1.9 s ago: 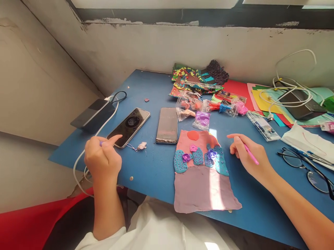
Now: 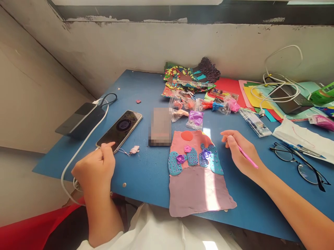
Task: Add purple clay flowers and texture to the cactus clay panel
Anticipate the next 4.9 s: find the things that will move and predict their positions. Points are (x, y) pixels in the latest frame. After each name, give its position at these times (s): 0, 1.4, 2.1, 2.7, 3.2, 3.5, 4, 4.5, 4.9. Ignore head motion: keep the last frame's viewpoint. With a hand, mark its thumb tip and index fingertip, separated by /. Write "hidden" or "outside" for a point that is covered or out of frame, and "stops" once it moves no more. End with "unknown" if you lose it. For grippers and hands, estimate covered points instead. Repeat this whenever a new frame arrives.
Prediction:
left hand: (100, 146)/(110, 142) (89, 155)/(93, 138) (98, 156)/(107, 141) (92, 152)/(99, 149) (95, 155)/(101, 156) (96, 157)/(107, 151) (99, 154)/(110, 144) (94, 148)/(101, 137) (97, 157)/(110, 150)

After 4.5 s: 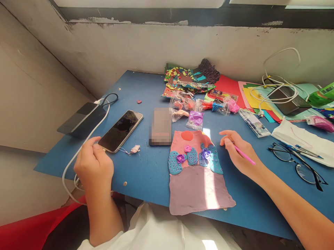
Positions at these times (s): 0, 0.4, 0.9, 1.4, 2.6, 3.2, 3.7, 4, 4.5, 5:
pink clay sculpting tool: (244, 154) (244, 154) (244, 155) (222, 138) (227, 140) stops
piece of purple clay: hidden hidden hidden (111, 156) (214, 155) (212, 167) (216, 167) hidden hidden hidden
left hand: (96, 147)/(103, 136) (98, 156)/(111, 149) (100, 154)/(112, 145) (119, 148)/(123, 135) (208, 151)/(203, 167) (212, 171)/(208, 178) (218, 172)/(211, 184) (213, 159)/(206, 174) (206, 162)/(206, 173) (209, 177)/(205, 182)
right hand: (226, 139)/(219, 137) (225, 139)/(218, 137) (225, 139)/(219, 137) (221, 141)/(237, 156) (224, 163)/(210, 154) (217, 169)/(215, 169) (222, 171)/(218, 175) (248, 154)/(244, 171) (225, 146)/(229, 151) (221, 155)/(236, 167)

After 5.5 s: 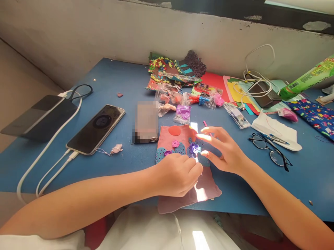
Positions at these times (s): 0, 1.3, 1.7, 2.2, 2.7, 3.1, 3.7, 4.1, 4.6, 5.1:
left hand: (195, 171)/(190, 175) (197, 158)/(199, 163) (200, 168)/(203, 164) (193, 163)/(197, 172) (195, 168)/(191, 176) (194, 168)/(191, 174) (192, 163)/(189, 171) (188, 164)/(188, 171) (188, 164)/(187, 173) (183, 151)/(185, 156)
right hand: (203, 150)/(197, 139) (197, 170)/(199, 166) (200, 171)/(192, 171) (214, 142)/(214, 144) (211, 144)/(220, 152) (209, 147)/(225, 159) (201, 146)/(195, 140) (199, 147)/(192, 140) stops

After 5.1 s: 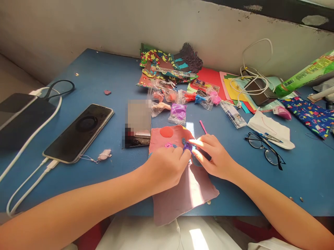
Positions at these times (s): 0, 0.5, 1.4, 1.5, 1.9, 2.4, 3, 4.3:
left hand: (179, 156)/(182, 161) (184, 141)/(185, 144) (181, 141)/(184, 145) (182, 141)/(183, 145) (184, 140)/(195, 140) (195, 157)/(206, 150) (184, 148)/(191, 157) (186, 155)/(193, 167)
right hand: (195, 150)/(188, 144) (195, 151)/(186, 144) (198, 151)/(189, 148) (198, 151)/(190, 149) (199, 153)/(195, 151) (200, 161)/(196, 163) (204, 146)/(207, 150) (200, 158)/(216, 168)

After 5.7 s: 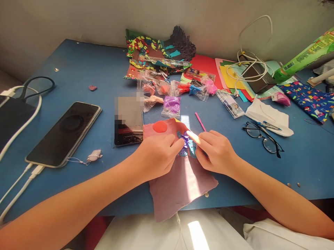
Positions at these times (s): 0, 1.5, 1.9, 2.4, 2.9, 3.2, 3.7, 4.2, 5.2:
piece of purple clay: hidden (194, 155) (192, 160) (191, 140) (189, 154) (191, 147) (191, 152) (191, 154) (191, 161)
left hand: (173, 146)/(175, 150) (194, 157)/(196, 157) (188, 158)/(185, 170) (182, 140)/(184, 145) (192, 157)/(192, 162) (187, 147)/(187, 158) (189, 148)/(192, 151) (188, 153)/(187, 166) (193, 153)/(192, 164)
right hand: (199, 144)/(198, 153) (196, 159)/(194, 161) (192, 164)/(190, 161) (201, 144)/(201, 144) (193, 160)/(189, 158) (198, 148)/(196, 150) (198, 156)/(194, 152) (194, 157)/(193, 158) (192, 166)/(193, 162)

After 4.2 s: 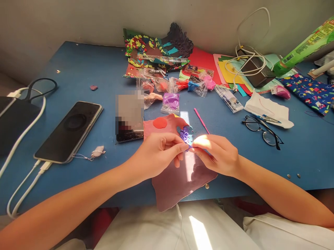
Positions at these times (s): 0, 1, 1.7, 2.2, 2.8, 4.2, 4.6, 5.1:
piece of purple clay: (189, 147) (189, 152) (194, 146) (193, 147) (193, 151) (193, 150) (193, 149) (191, 135)
left hand: (187, 145)/(186, 158) (192, 145)/(191, 156) (193, 147)/(192, 153) (191, 146)/(194, 153) (194, 149)/(192, 158) (194, 148)/(194, 155) (193, 149)/(194, 155) (189, 140)/(191, 144)
right hand: (193, 149)/(192, 150) (191, 157)/(192, 153) (198, 147)/(199, 149) (193, 153)/(196, 156) (193, 155)/(191, 152) (191, 152)/(193, 152) (194, 152)/(193, 150) (205, 131)/(205, 132)

